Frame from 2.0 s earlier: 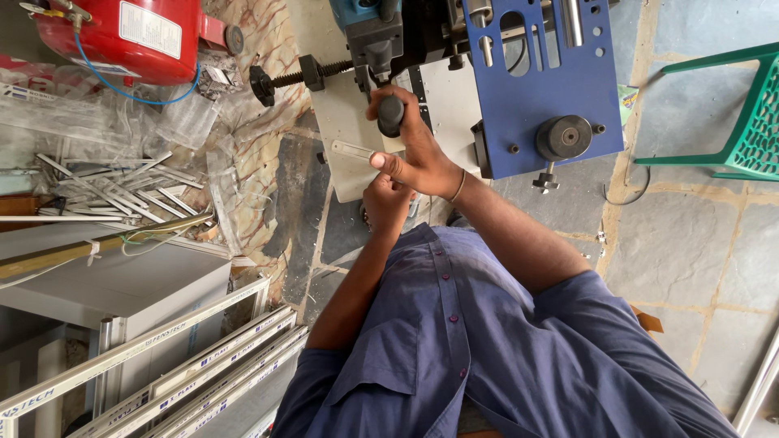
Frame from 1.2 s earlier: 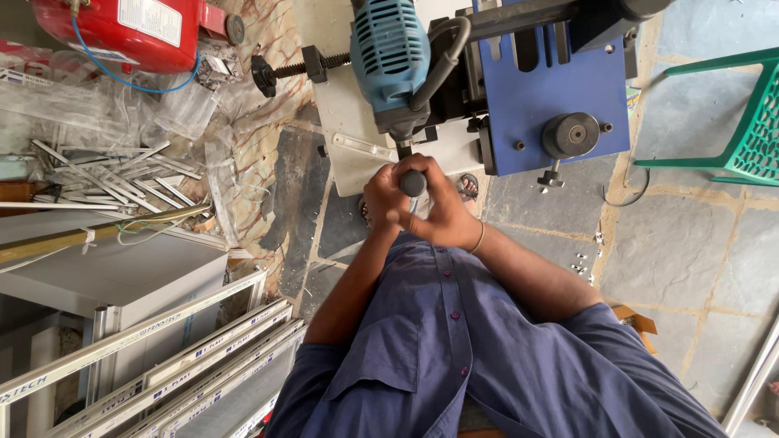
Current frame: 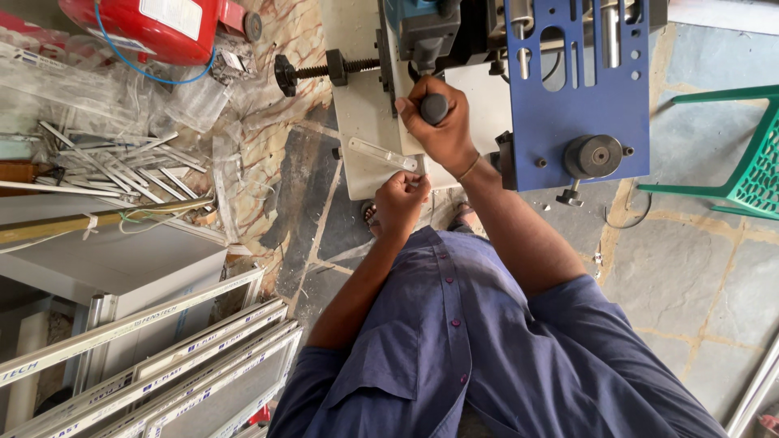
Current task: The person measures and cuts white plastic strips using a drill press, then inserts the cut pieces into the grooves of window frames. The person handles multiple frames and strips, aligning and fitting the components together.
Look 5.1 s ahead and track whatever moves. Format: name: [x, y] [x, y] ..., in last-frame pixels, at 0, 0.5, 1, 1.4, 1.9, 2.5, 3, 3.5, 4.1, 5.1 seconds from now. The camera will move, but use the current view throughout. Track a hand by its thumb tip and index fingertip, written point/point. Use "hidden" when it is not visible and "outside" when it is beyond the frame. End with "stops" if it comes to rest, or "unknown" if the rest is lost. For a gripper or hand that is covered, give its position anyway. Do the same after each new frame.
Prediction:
teal drill press head with black handle: [426, 22] [412, 9] [416, 22] [426, 85] [440, 81] [435, 10] outside [446, 1] outside outside
long thin white plastic strip: [421, 168] [422, 168] hidden hidden hidden hidden hidden hidden hidden [447, 156]
left hand: [428, 177]/[422, 183] [430, 175]/[424, 181] [433, 179]/[426, 183] [429, 181]/[421, 178] [432, 179]/[424, 180] [439, 175]/[433, 179] [415, 157]/[399, 144] [443, 125]/[430, 124] [454, 128]/[446, 131] [445, 133]/[448, 142]
right hand: [399, 106]/[414, 115] [384, 105]/[405, 114] [391, 129]/[411, 136] [403, 184]/[421, 188] [414, 179]/[432, 183] [414, 135]/[436, 101] [400, 120]/[429, 56] [437, 114]/[465, 52] [456, 134]/[441, 134] [448, 151]/[443, 161]

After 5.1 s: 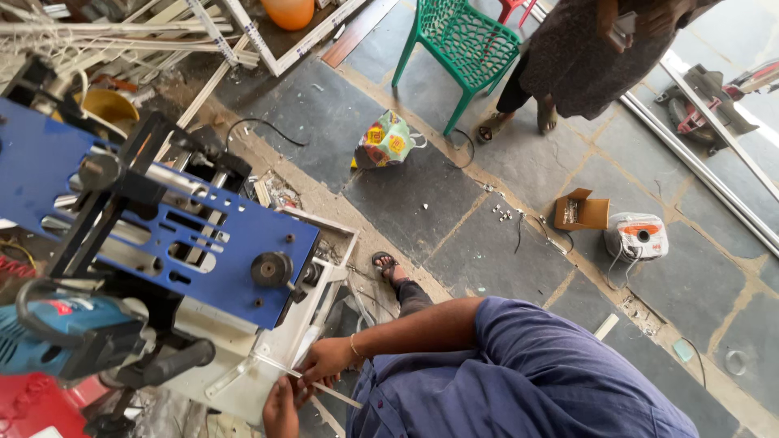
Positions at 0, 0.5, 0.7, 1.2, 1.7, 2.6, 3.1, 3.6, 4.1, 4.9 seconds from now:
long thin white plastic strip: [309, 381] [327, 393] [340, 386] [356, 384] [400, 414] outside [441, 331] [430, 326] [408, 343] [405, 341]
left hand: [281, 370]/[298, 362] [308, 372]/[324, 373] [329, 369]/[343, 372] [427, 406]/[427, 414] outside [422, 424]/[411, 423] [446, 337]/[437, 330] [427, 335]/[425, 326] [413, 352]/[412, 338] [407, 351]/[411, 341]
right hand: [300, 385]/[310, 392] [340, 405]/[348, 411] [354, 391]/[363, 384] [336, 358]/[328, 363] [350, 342]/[332, 327] outside/[391, 436] [439, 322]/[423, 311] [437, 323]/[432, 315] [401, 308]/[389, 312] [399, 317]/[392, 328]

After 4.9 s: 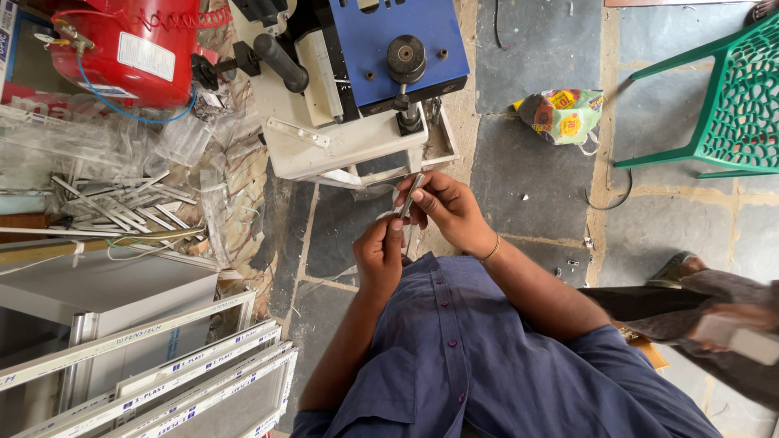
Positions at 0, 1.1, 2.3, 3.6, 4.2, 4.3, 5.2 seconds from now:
long thin white plastic strip: [404, 212] [417, 226] [406, 198] [484, 194] [404, 230] [393, 223] [377, 201]
left hand: [399, 219]/[407, 221] [421, 234]/[417, 223] [391, 286]/[404, 269] [397, 256]/[389, 245] [375, 244]/[368, 218] [353, 237]/[356, 219] [403, 235]/[413, 223]
right hand: [418, 193]/[406, 194] [494, 152]/[491, 146] [434, 20]/[448, 22] [604, 131]/[598, 128] [596, 168]/[594, 159] [588, 178]/[585, 171] [432, 248]/[415, 254]

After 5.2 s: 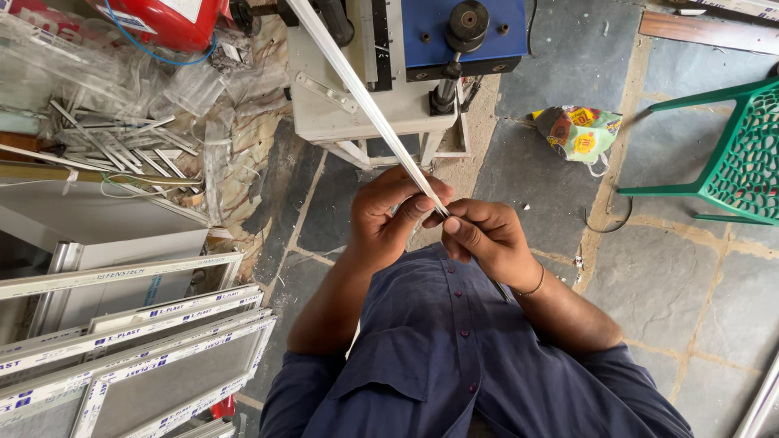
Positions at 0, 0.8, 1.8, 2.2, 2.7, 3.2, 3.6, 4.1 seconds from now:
long thin white plastic strip: [408, 164] [289, 148] [276, 203] [285, 169] [365, 189] [377, 185] [382, 189] [390, 203]
left hand: [431, 200]/[442, 190] [267, 163]/[338, 183] [263, 228]/[334, 223] [292, 200]/[354, 204] [266, 151]/[312, 162] [288, 128]/[325, 148] [278, 135]/[320, 155] [262, 181]/[309, 184]
right hand: [452, 222]/[432, 226] [430, 233]/[431, 230] [427, 226]/[432, 229] [428, 236]/[431, 236] [442, 235]/[445, 235] [445, 239]/[447, 242] [447, 235]/[449, 238] [439, 225]/[448, 222]

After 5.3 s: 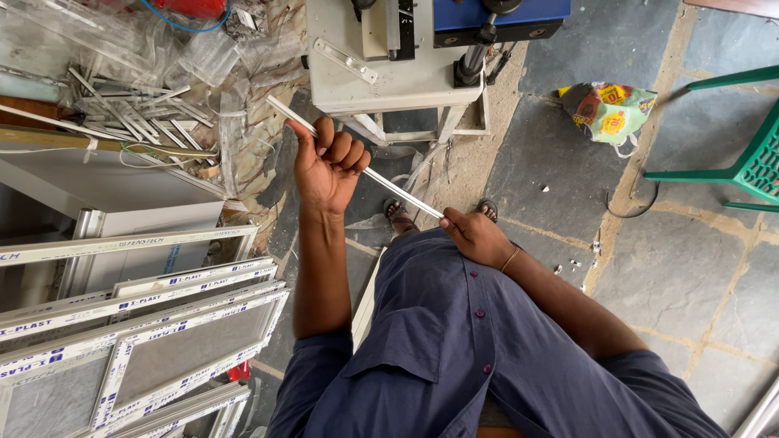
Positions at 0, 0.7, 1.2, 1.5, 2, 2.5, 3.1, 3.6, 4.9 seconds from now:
long thin white plastic strip: [383, 181] [389, 156] [401, 135] [348, 117] [349, 113] [363, 96] [493, 131] [577, 160] [547, 169]
left hand: [284, 121]/[321, 153] [324, 130]/[356, 124] [421, 164]/[430, 159] [341, 116]/[352, 109] [330, 102]/[343, 95] [392, 131]/[397, 110] [491, 171]/[507, 161] [554, 207]/[572, 201] [541, 202]/[554, 195]
right hand: [443, 221]/[450, 229] [457, 207]/[454, 214] [463, 200]/[448, 206] [464, 211]/[448, 212] [468, 216]/[451, 213] [460, 218]/[455, 210] [489, 206]/[492, 196] [532, 218]/[532, 214] [525, 214]/[526, 204]

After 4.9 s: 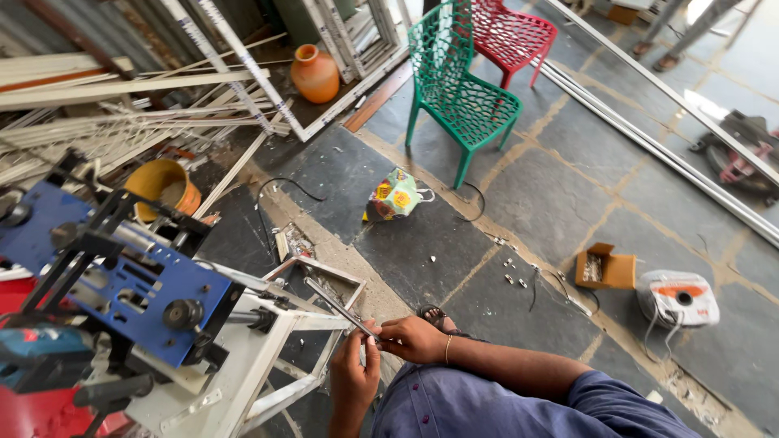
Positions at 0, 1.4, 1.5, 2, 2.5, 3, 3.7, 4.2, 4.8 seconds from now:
long thin white plastic strip: [351, 319] [328, 370] [338, 379] [331, 407] [353, 393] [420, 288] [376, 227] [357, 341] [390, 416]
left hand: [370, 338]/[371, 325] [350, 385]/[353, 380] [347, 373]/[351, 372] [342, 379]/[349, 393] [362, 372]/[362, 351] [372, 383]/[372, 385] [373, 357]/[369, 378] outside outside
right hand: [380, 349]/[375, 343] [313, 355]/[322, 383] [313, 350]/[337, 384] [330, 386]/[356, 395] [350, 385]/[361, 403] [478, 196]/[464, 234] [381, 143]/[381, 122] [301, 271]/[277, 254] [318, 335]/[314, 331]

